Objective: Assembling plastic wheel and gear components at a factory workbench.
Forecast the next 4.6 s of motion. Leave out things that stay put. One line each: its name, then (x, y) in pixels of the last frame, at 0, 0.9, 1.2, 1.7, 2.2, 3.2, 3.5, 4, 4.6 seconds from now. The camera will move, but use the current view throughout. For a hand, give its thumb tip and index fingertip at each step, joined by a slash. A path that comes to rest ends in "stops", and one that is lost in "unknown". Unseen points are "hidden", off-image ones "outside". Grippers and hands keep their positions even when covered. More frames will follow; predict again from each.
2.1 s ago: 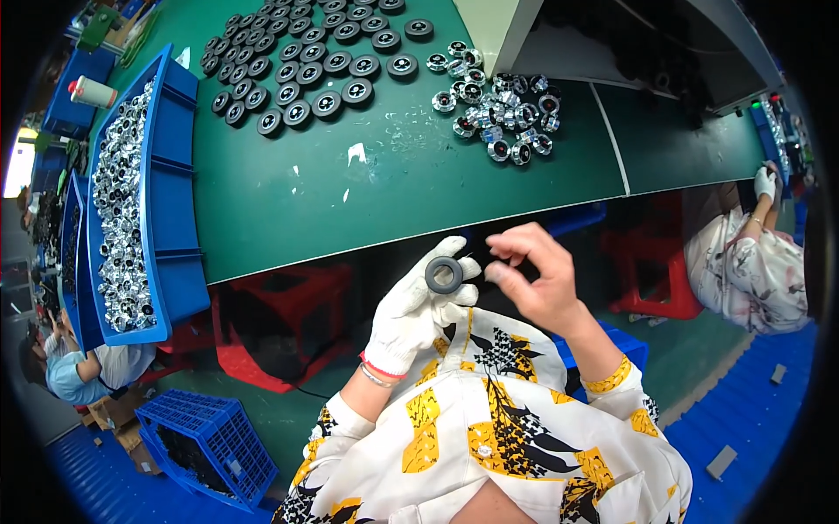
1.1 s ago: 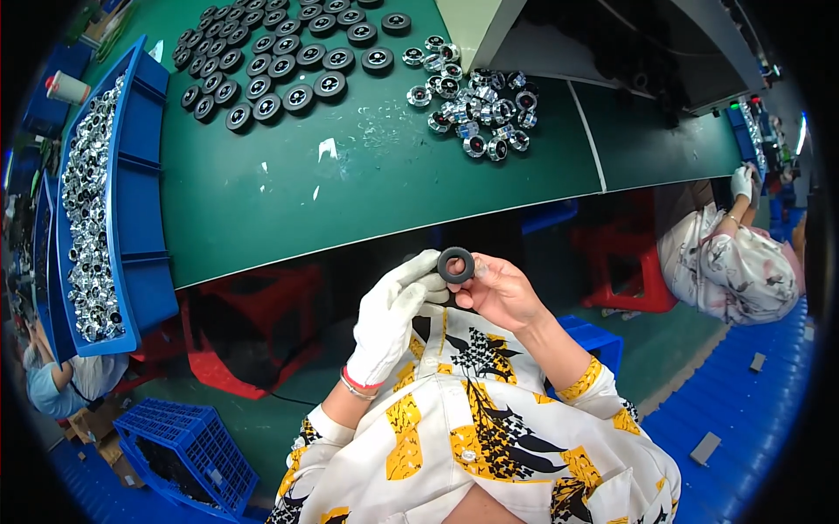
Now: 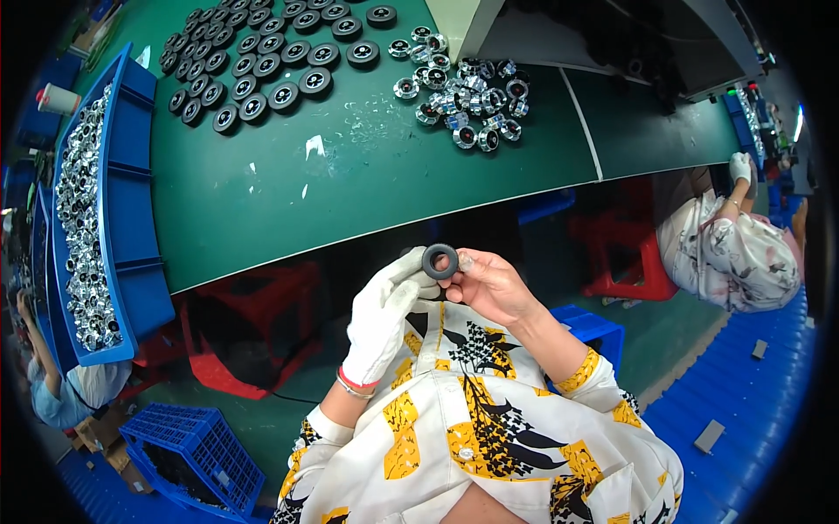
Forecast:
black rubber tire: (439, 261) (417, 284) (421, 284) (419, 285) (421, 288) (414, 280) (408, 269) (427, 279) (426, 284)
chrome wheel hub: (488, 139) (488, 139) (488, 139) (488, 139) (488, 139) (484, 145) (482, 187) (436, 286) (430, 289)
left hand: (413, 280)/(419, 252) (411, 303)/(424, 248) (409, 292)/(424, 248) (407, 293)/(425, 249) (418, 299)/(424, 251) (415, 291)/(420, 248) (406, 283)/(413, 238) (422, 292)/(427, 254) (433, 296)/(420, 257)
right hand: (467, 254)/(445, 263) (452, 289)/(448, 282) (445, 302)/(441, 287) (441, 302)/(439, 289) (439, 305)/(434, 292) (489, 159)/(495, 130) (479, 209)/(484, 183) (435, 298)/(444, 274) (450, 294)/(435, 262)

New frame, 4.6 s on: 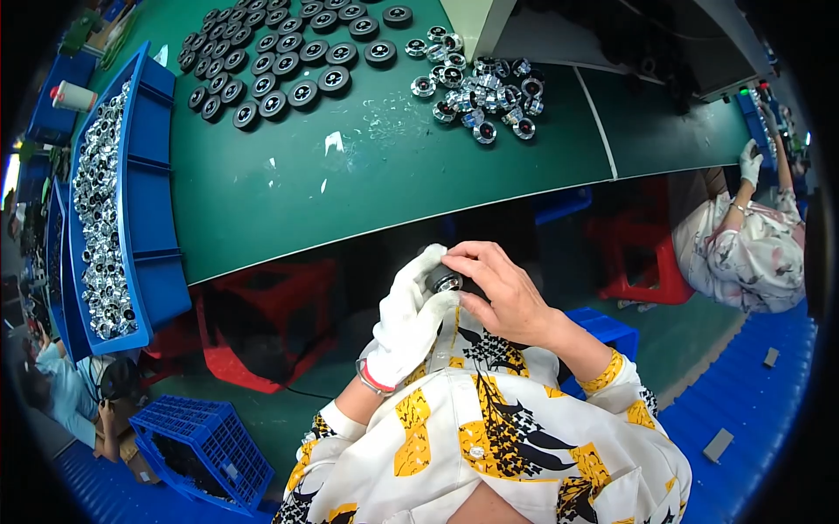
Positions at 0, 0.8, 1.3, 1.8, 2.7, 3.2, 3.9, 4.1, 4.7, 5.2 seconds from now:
black rubber tire: (443, 279) (449, 281) (444, 271) (458, 270) (447, 287) (456, 281) (457, 276) (454, 280) stops
left hand: (450, 291)/(438, 252) (448, 290)/(445, 262) (442, 274)/(445, 257) (453, 282)/(455, 267) (460, 293)/(457, 281) (457, 285)/(456, 266) (459, 285)/(448, 249) (454, 283)/(447, 249) (442, 278)/(435, 247) (454, 300)/(441, 251)
right hand: (467, 289)/(452, 256) (464, 292)/(465, 271) (454, 287)/(453, 258) (456, 297)/(458, 257) (456, 299)/(453, 261) (456, 302)/(457, 268) (454, 293)/(456, 261) (449, 294)/(457, 262) (460, 291)/(453, 263) (460, 277)/(453, 273)

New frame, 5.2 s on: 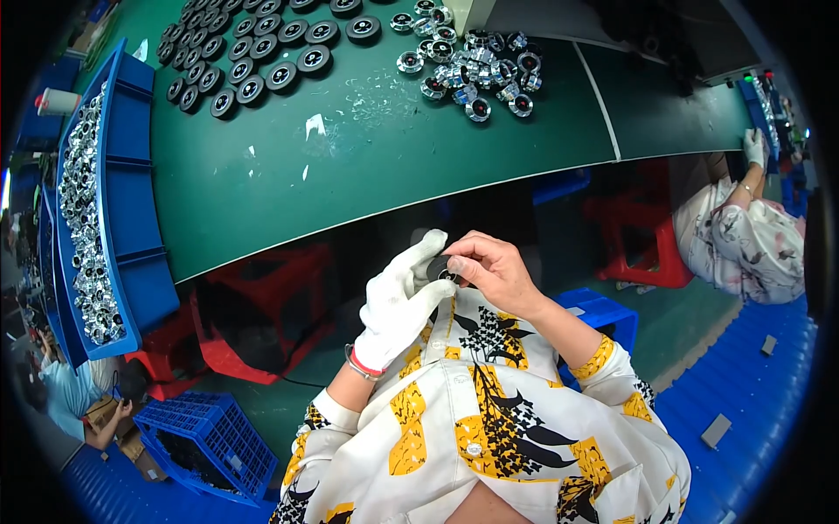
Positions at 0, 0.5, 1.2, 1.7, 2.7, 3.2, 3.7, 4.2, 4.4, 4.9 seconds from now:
black rubber tire: (443, 270) (440, 264) (431, 264) (424, 263) (296, 91) stops
chrome wheel hub: (447, 275) (440, 264) (430, 264) (422, 263) (296, 89) stops
black rubber tire: hidden hidden hidden hidden hidden hidden (549, 59) (489, 182) (464, 212) (430, 256)
left hand: (448, 288)/(433, 237) (440, 284)/(422, 232) (414, 261)/(417, 240) (412, 260)/(416, 238) (385, 257)/(405, 243) (427, 241)/(437, 234) (445, 237)/(455, 228) (424, 249)/(438, 234) (412, 250)/(424, 225) (423, 270)/(421, 222)
right hand: (453, 264)/(445, 260) (456, 283)/(449, 243) (450, 284)/(440, 245) (438, 288)/(428, 246) (351, 104)/(353, 74) outside (572, 70)/(553, 59) (522, 187)/(493, 177) (487, 223)/(468, 209) (454, 272)/(449, 241)

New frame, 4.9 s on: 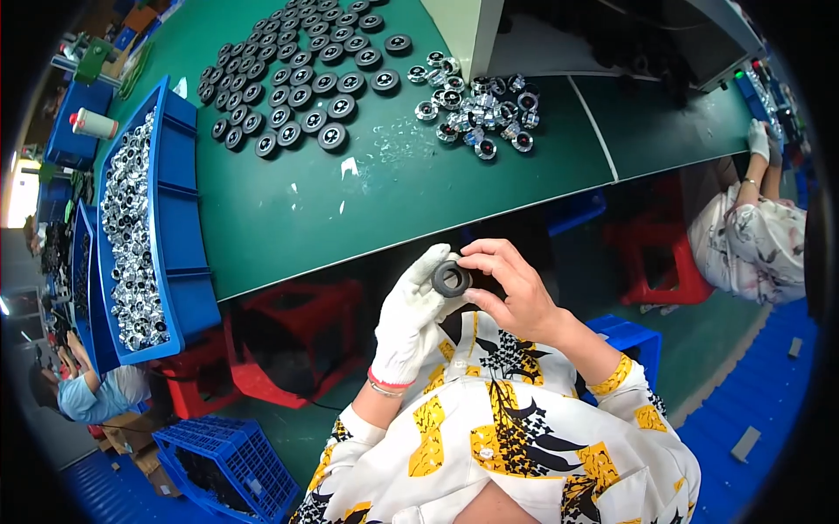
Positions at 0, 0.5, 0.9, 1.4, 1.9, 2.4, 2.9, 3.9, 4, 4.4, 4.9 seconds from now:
black rubber tire: (451, 279) (451, 279) (450, 279) (453, 280) (454, 284) (450, 284) (451, 286) (446, 288) (446, 288) (448, 288) (474, 288)
left hand: (445, 290)/(443, 250) (449, 290)/(439, 250) (451, 295)/(434, 251) (451, 303)/(430, 257) (460, 309)/(436, 258) (458, 305)/(431, 258) unknown
right hand: (473, 293)/(467, 264) (473, 293)/(465, 264) (472, 293)/(465, 278) (467, 301)/(458, 286) (474, 295)/(453, 290) (472, 292)/(448, 287) (470, 292)/(446, 288) (457, 295)/(441, 279) (457, 294)/(442, 276) (460, 291)/(442, 267) (481, 283)/(446, 274)

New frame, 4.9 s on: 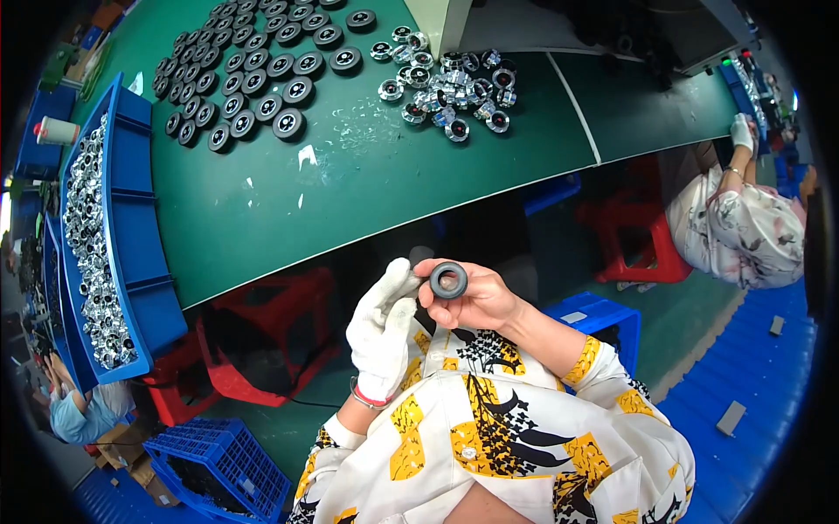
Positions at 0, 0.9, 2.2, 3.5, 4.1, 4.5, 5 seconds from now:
black rubber tire: (448, 280) (429, 283) (416, 266) (418, 276) (430, 274) (435, 281) (441, 276)
chrome wheel hub: (498, 121) (498, 121) (424, 266) hidden hidden hidden hidden
left hand: (408, 302)/(395, 264) (434, 308)/(410, 270) (415, 280)/(404, 242) (417, 277)/(403, 247) (431, 275)/(429, 252) (442, 286)/(441, 268) (442, 300)/(443, 283)
right hand: (456, 275)/(418, 267) (442, 275)/(415, 252) (438, 267)/(431, 254) (424, 288)/(417, 252) (437, 286)/(433, 266) (437, 293)/(438, 272) (430, 321)/(441, 298)

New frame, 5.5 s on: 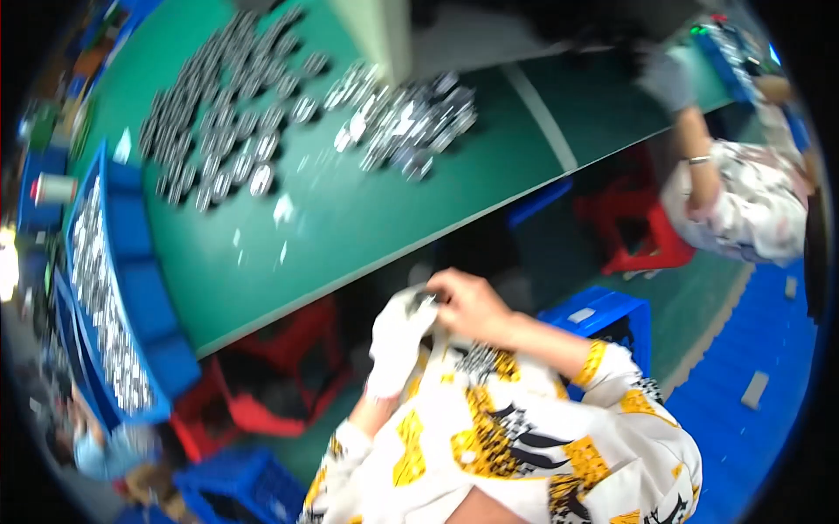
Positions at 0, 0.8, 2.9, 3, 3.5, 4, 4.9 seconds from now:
black rubber tire: (430, 297) (419, 315) (428, 314) (428, 315) (426, 316) (424, 321) (421, 308)
left hand: (435, 311)/(426, 292) (429, 322)/(412, 290) (418, 323)/(403, 292) (424, 324)/(409, 293) (422, 324)/(412, 293) (415, 319)/(411, 294) (407, 311)/(411, 293)
right hand: (438, 305)/(432, 288) (426, 316)/(424, 302) (433, 332)/(425, 304) (435, 319)/(428, 303) (432, 307)/(421, 304) (437, 335)/(415, 301) (424, 328)/(415, 290)

